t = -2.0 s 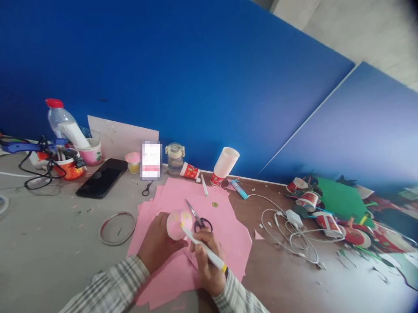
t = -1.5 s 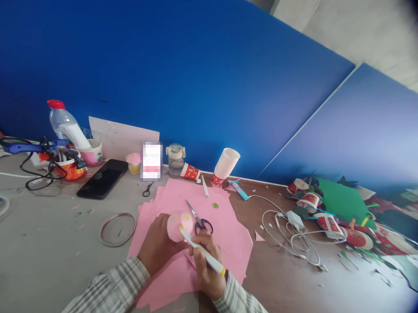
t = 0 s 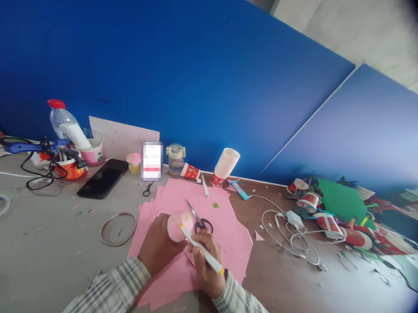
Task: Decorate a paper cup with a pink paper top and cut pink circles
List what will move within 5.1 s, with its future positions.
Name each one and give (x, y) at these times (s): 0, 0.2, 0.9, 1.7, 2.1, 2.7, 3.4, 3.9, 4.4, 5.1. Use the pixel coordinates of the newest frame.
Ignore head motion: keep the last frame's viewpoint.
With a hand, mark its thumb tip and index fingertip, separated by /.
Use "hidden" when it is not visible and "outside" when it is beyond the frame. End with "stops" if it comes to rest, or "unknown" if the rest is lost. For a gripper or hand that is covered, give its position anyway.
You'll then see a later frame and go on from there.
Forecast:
white marker with yellow end: (202, 250) (202, 250) (206, 250) (206, 252) (205, 250) (212, 249) (210, 254) stops
right hand: (195, 246)/(192, 242) (195, 245)/(192, 242) (199, 246)/(195, 244) (198, 247)/(194, 245) (198, 247)/(193, 245) (205, 243)/(200, 241) (202, 249)/(198, 248) stops

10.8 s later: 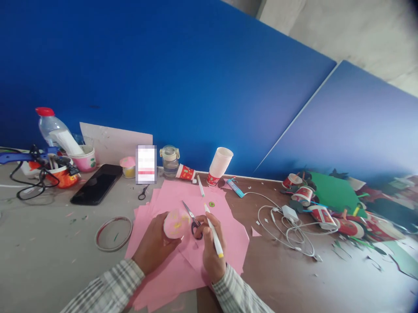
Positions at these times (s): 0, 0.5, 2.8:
red paper cup with pink top: (175, 227) (170, 223) (222, 194)
white marker with yellow end: (214, 232) (208, 229) (233, 193)
left hand: (180, 237)/(175, 213) (176, 230)/(170, 207) (170, 229)/(170, 232)
right hand: (208, 228)/(205, 216) (199, 227)/(200, 214) (221, 196)/(230, 185)

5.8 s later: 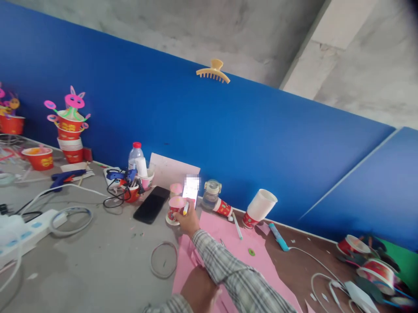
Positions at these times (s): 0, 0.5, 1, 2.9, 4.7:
white marker with yellow end: (186, 208) (207, 210) (285, 265) (248, 310) (262, 298)
yellow marker cap: hidden hidden hidden (220, 263) (242, 256)
right hand: (174, 213)/(183, 198) (197, 210)/(205, 197) (279, 256)/(272, 240) (238, 308)/(237, 293) (249, 290)/(245, 275)

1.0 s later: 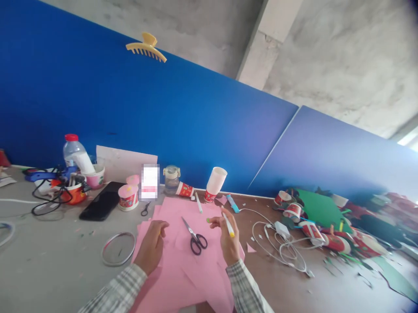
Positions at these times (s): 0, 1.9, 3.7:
white marker with yellow end: (228, 224) (197, 266) (206, 253)
yellow marker cap: hidden (175, 239) (193, 227)
left hand: (160, 240)/(168, 227) (175, 237)/(176, 236) (171, 233)/(172, 231)
right hand: (223, 218)/(220, 208) (189, 268)/(187, 256) (198, 251)/(193, 240)

